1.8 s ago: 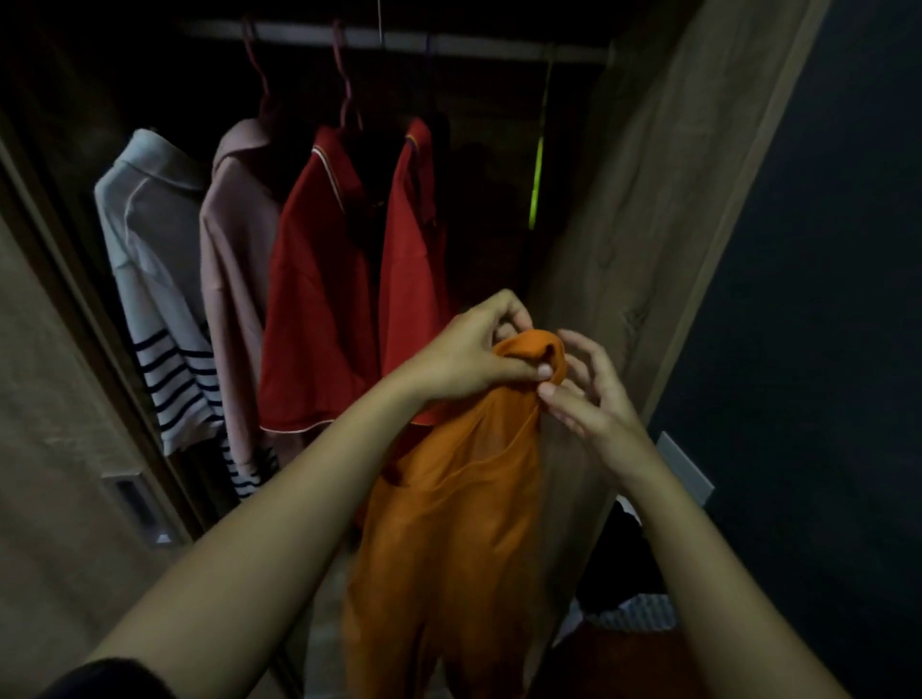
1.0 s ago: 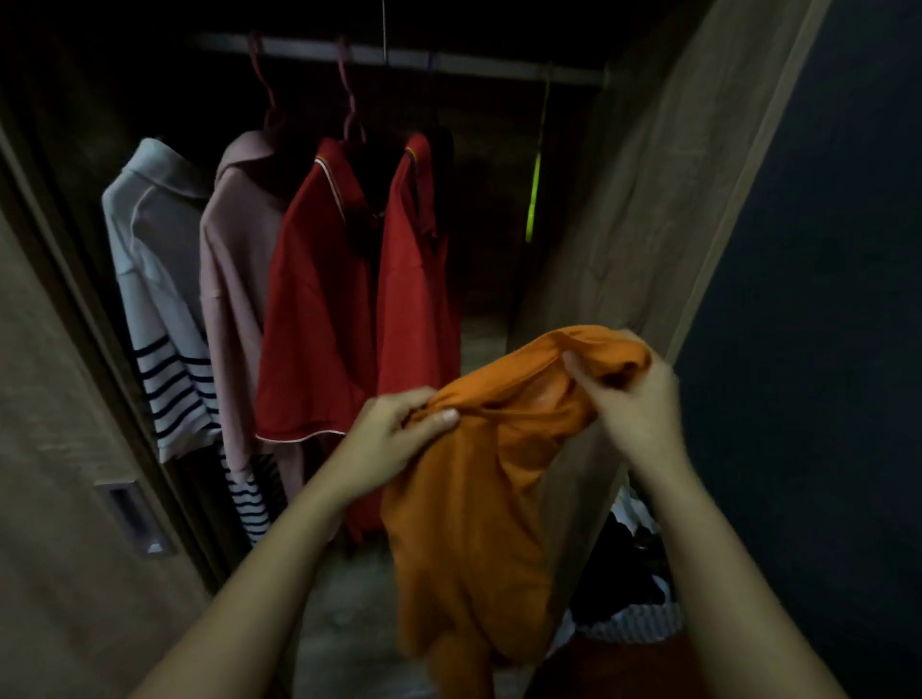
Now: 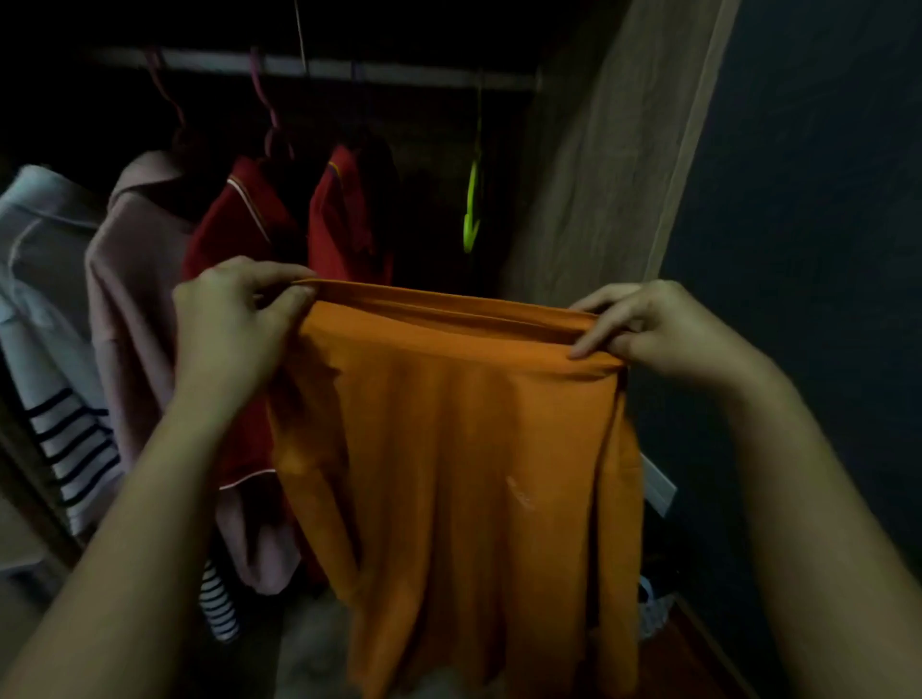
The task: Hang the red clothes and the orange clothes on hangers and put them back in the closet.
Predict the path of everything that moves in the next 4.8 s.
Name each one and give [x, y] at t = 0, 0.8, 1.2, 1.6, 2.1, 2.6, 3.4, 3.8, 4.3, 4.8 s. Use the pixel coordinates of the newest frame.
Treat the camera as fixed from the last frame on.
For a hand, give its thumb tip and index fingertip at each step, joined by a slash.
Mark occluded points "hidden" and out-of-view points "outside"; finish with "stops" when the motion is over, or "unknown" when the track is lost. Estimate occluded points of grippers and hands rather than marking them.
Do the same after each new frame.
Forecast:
orange T-shirt: [468, 483] [552, 466] [498, 457] [474, 436] [477, 453] [444, 534] [472, 497] [393, 562] [354, 538] [311, 533]
lime green plastic hanger: [473, 202] [478, 139] [401, 222] [295, 314] [344, 319] [363, 311] [421, 280] [385, 377] [361, 345] [326, 318]
left hand: [308, 283]/[312, 266] [469, 145]/[470, 160] [317, 269]/[329, 270] [136, 365]/[173, 363] [191, 365]/[220, 374] [210, 385]/[208, 348] [344, 503]/[344, 492] [264, 430]/[277, 411] [177, 366]/[182, 361] [155, 337]/[170, 343]
right hand: [599, 347]/[571, 360] [564, 319]/[534, 271] [534, 323]/[509, 279] [500, 284]/[487, 254] [424, 289]/[391, 257] [407, 246]/[420, 259] [465, 209]/[456, 227] [424, 330]/[423, 337] [440, 304]/[429, 312] [483, 295]/[474, 337]

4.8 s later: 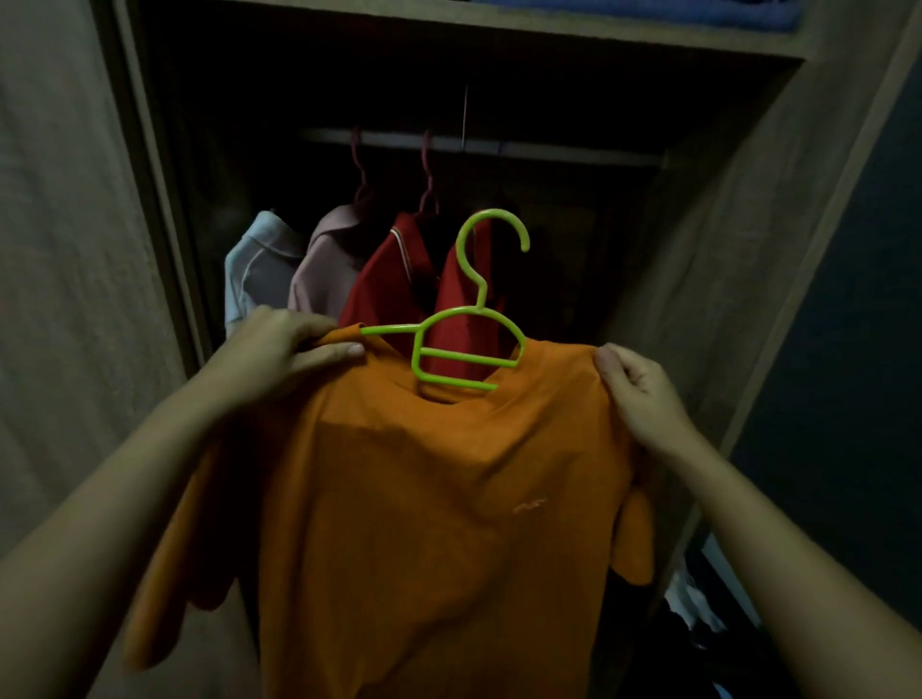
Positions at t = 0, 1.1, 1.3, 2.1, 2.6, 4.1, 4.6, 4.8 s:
orange T-shirt: [432, 526] [438, 509] [416, 488] [487, 471] [552, 422] [528, 403] stops
lime green plastic hanger: [470, 350] [465, 331] [417, 302] [559, 279] [601, 226] [577, 210] hidden hidden
wooden sliding closet door: [72, 346] [72, 346] [72, 346] [72, 346] [72, 346] [72, 346] outside outside
left hand: [361, 348]/[351, 353] [318, 347]/[327, 346] [273, 324]/[289, 325] [493, 313]/[463, 322] [493, 252]/[463, 223] [417, 306]/[406, 268] [197, 418]/[185, 365] [155, 413]/[152, 359]
right hand: [600, 348]/[587, 385] [611, 335]/[589, 351] [623, 340]/[599, 370] [519, 295]/[532, 282] [551, 255]/[575, 237] [504, 302]/[510, 259] [251, 630]/[258, 589] [198, 649]/[209, 588]

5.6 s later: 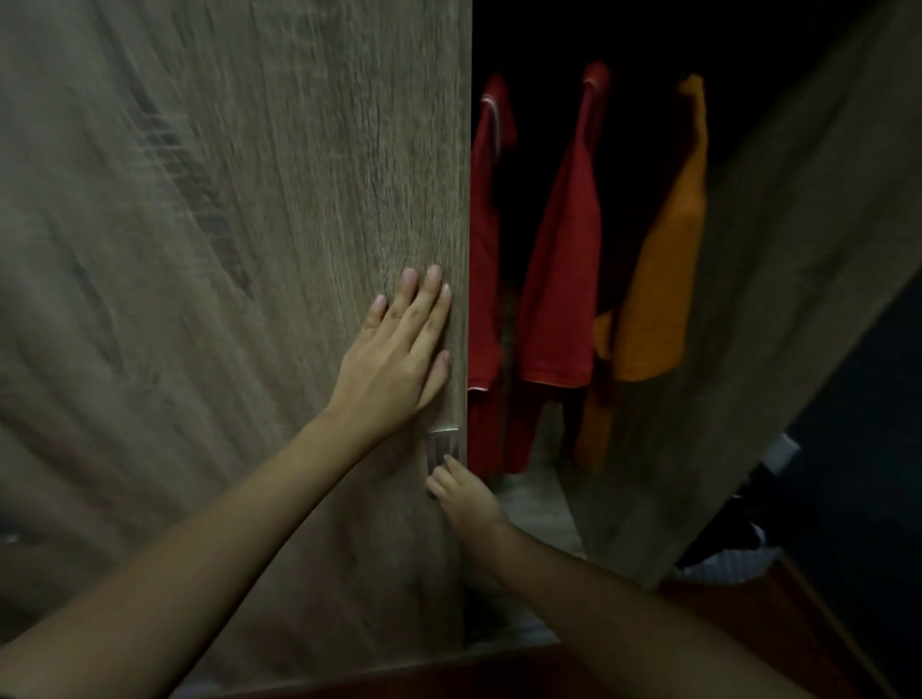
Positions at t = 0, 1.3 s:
wooden sliding closet door: [230, 339] [692, 310]
left hand: [441, 343]/[436, 281] [790, 324]/[838, 270]
right hand: [434, 507]/[409, 477] [746, 471]/[714, 437]

